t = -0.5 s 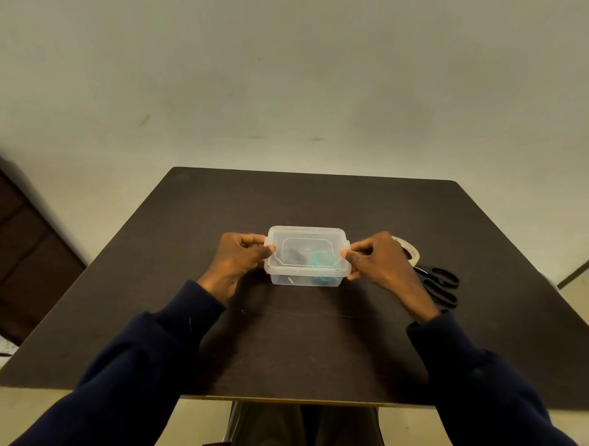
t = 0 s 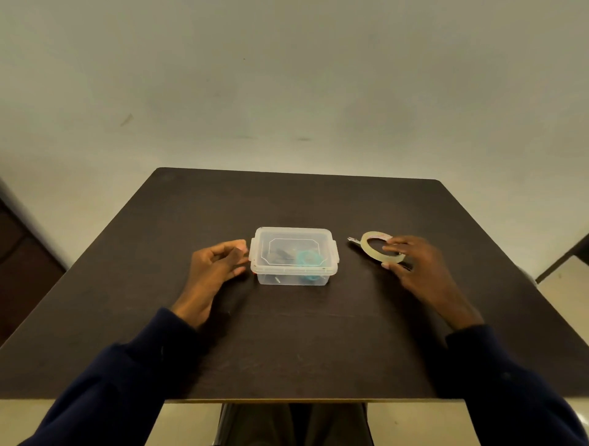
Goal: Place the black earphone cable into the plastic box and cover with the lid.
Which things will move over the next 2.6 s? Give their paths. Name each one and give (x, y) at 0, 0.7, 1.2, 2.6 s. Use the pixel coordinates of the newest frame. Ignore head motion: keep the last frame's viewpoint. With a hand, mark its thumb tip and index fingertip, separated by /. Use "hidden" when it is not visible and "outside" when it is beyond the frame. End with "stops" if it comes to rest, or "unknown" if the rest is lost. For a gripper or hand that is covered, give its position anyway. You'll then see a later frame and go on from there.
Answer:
roll of clear tape: (383, 247) (408, 239) (414, 237) (414, 237)
black-handled scissors: (387, 263) (404, 253) (412, 258) (412, 258)
left hand: (242, 247)/(245, 243) (255, 252)/(258, 245) (265, 264)/(256, 241) (271, 226)/(262, 203)
right hand: (384, 270)/(383, 247) (398, 245)/(411, 251) (337, 266)/(342, 244) (325, 227)/(335, 205)

